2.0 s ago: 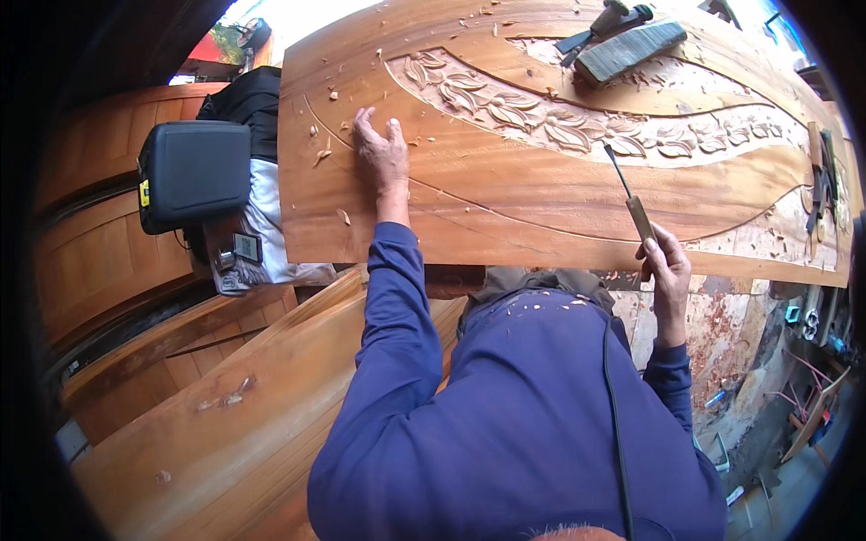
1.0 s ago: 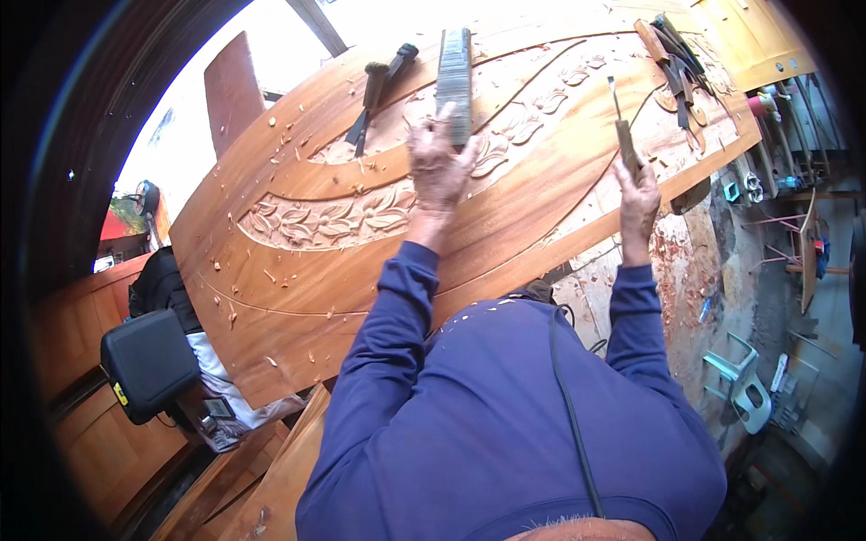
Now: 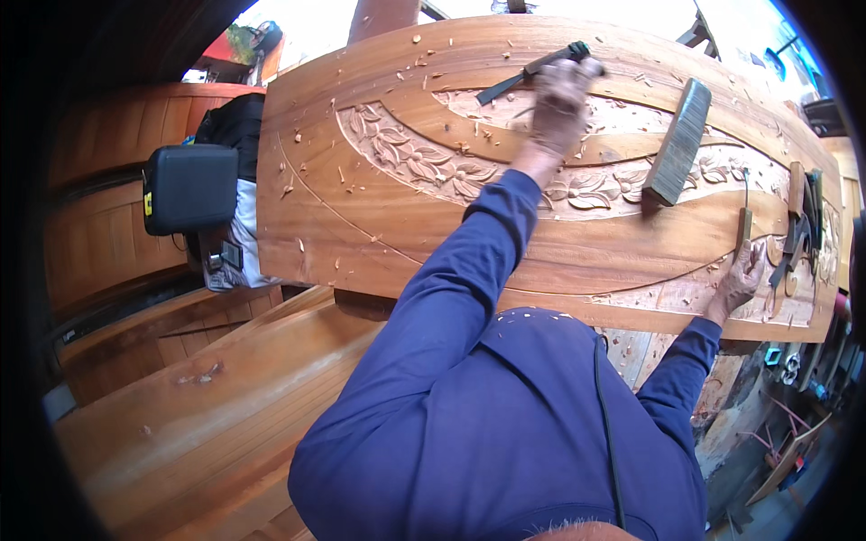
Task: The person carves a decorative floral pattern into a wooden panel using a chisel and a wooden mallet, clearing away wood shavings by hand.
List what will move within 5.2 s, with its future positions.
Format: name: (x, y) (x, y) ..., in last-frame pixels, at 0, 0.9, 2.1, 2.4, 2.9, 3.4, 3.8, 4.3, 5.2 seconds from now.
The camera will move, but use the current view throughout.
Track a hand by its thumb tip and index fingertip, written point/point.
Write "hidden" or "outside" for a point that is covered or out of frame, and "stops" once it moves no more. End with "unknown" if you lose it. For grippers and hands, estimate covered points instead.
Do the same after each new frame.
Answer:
wide flat chisel with green-capped dark handle: (530, 72) (537, 131) (346, 92) (344, 94) (348, 97) (368, 95) (364, 93) (346, 99) (354, 102)
small gouge with mushroomed handle end: (562, 85) hidden (525, 96) stops
left hand: (574, 88)/(591, 67) (571, 134)/(555, 113) (305, 43)/(331, 23) (311, 42)/(340, 22) (322, 45)/(349, 26) (333, 44)/(359, 23) (322, 41)/(344, 18) (332, 43)/(360, 24) (335, 41)/(365, 24)
right hand: (747, 242)/(758, 244) (592, 147)/(591, 116) (341, 38)/(340, 38) (339, 38)/(339, 37) (345, 43)/(346, 39) (372, 42)/(376, 36) (376, 39)/(377, 43) (352, 49)/(349, 45) (364, 52)/(360, 53)

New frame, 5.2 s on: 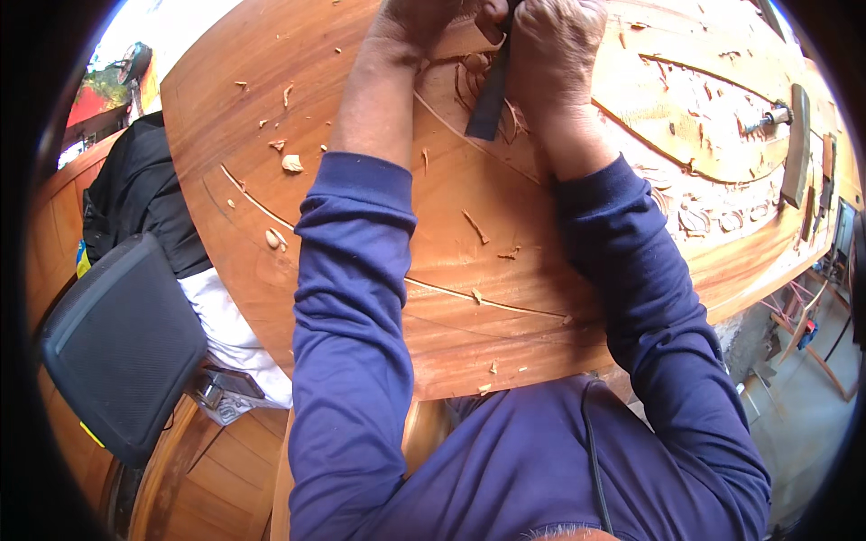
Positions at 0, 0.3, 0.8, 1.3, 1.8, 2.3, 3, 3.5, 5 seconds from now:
wide flat chisel with green-capped dark handle: (505, 49) (502, 48) (613, 97) (610, 67) (541, 60) (567, 64) (556, 66) (545, 77) (755, 230)
right hand: outside outside (680, 23)/(658, 23) outside outside outside outside outside (780, 222)/(775, 176)

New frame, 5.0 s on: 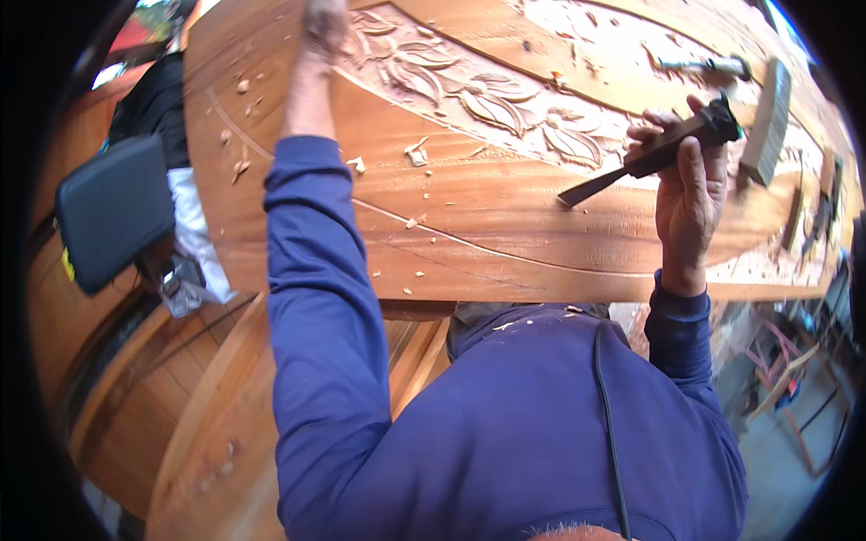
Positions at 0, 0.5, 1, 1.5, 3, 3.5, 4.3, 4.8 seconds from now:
narrow bent chisel with wooden handle: (794, 212) (794, 212) (794, 212) (794, 212) (794, 212) (794, 212) (804, 193) (842, 220)
wide flat chisel with green-capped dark handle: (656, 153) (509, 7) (411, 9) (447, 11) (651, 3) (664, 56) stops
left hand: outside (349, 134)/(357, 106) outside outside outside outside outside (245, 18)/(259, 3)
right hand: (695, 144)/(690, 97) outside outside outside (650, 13)/(659, 1) (690, 110)/(713, 92) (785, 184)/(802, 191) (842, 241)/(840, 232)

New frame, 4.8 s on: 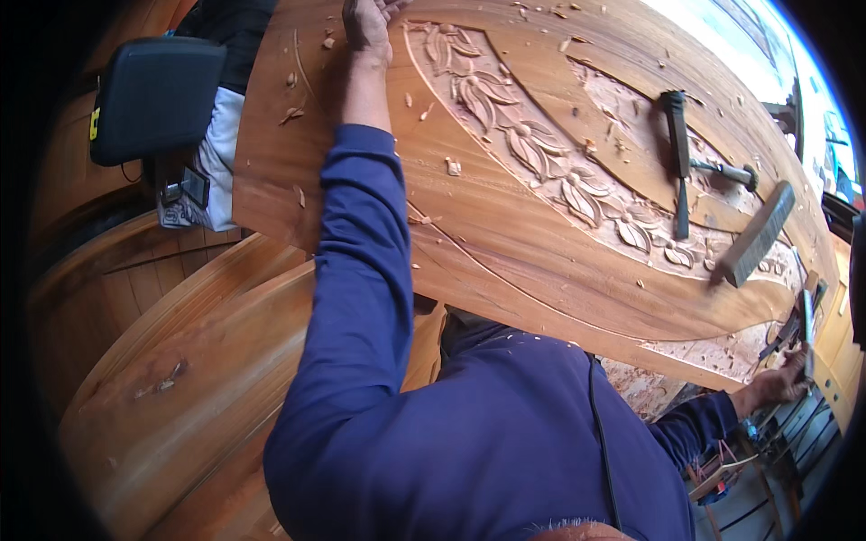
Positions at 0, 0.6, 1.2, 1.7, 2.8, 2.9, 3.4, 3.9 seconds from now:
narrow bent chisel with wooden handle: (808, 331) (465, 28) (432, 63) (438, 74) (443, 88) (441, 85) (455, 80) (463, 110)
left hand: outside outside outside outside outside/(376, 1) outside (355, 11)/outside (375, 3)/outside
right hand: (804, 350)/(804, 343) outside outside (395, 3)/outside (407, 23)/outside (411, 26)/outside (431, 12)/outside (413, 28)/outside

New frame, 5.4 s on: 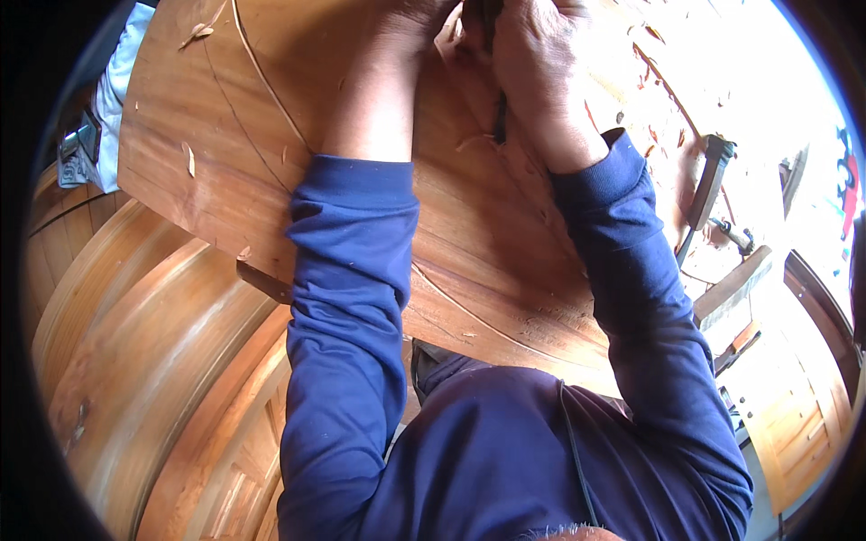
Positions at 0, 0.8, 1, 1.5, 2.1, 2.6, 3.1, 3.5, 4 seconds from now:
narrow bent chisel with wooden handle: (492, 54) (630, 70) (628, 62) (643, 54) (638, 44) (633, 33) (648, 233) (622, 245) (672, 97)
right hand: outside outside outside outside outside outside (658, 283)/(680, 263) (635, 284)/(660, 254) (728, 89)/(727, 51)

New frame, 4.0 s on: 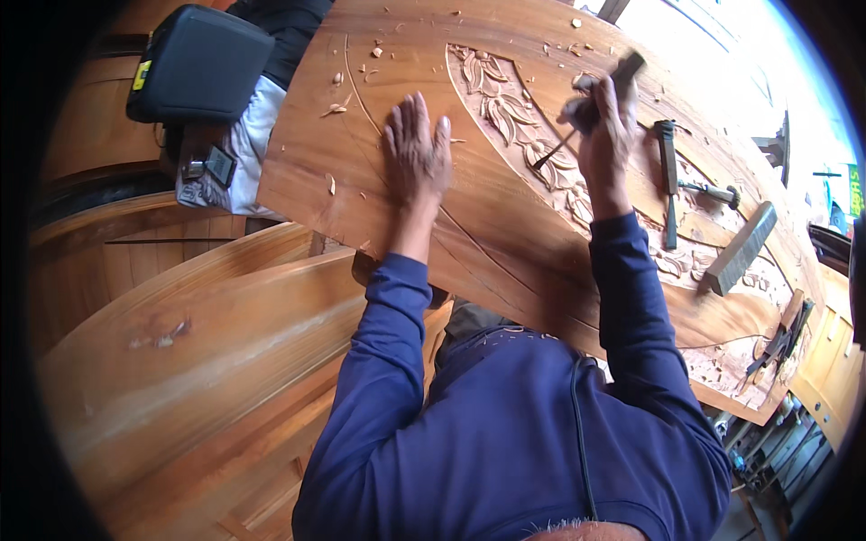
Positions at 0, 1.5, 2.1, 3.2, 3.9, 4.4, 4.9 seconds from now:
narrow bent chisel with wooden handle: (590, 108) hidden (467, 96) (662, 240) (648, 299) (676, 271) (549, 113)
left hand: (445, 121)/(414, 95) (416, 0)/outside (430, 6)/(435, 10) (405, 5)/(417, 3) (553, 233)/(545, 190) (572, 260)/(577, 232) (447, 63)/(439, 45)

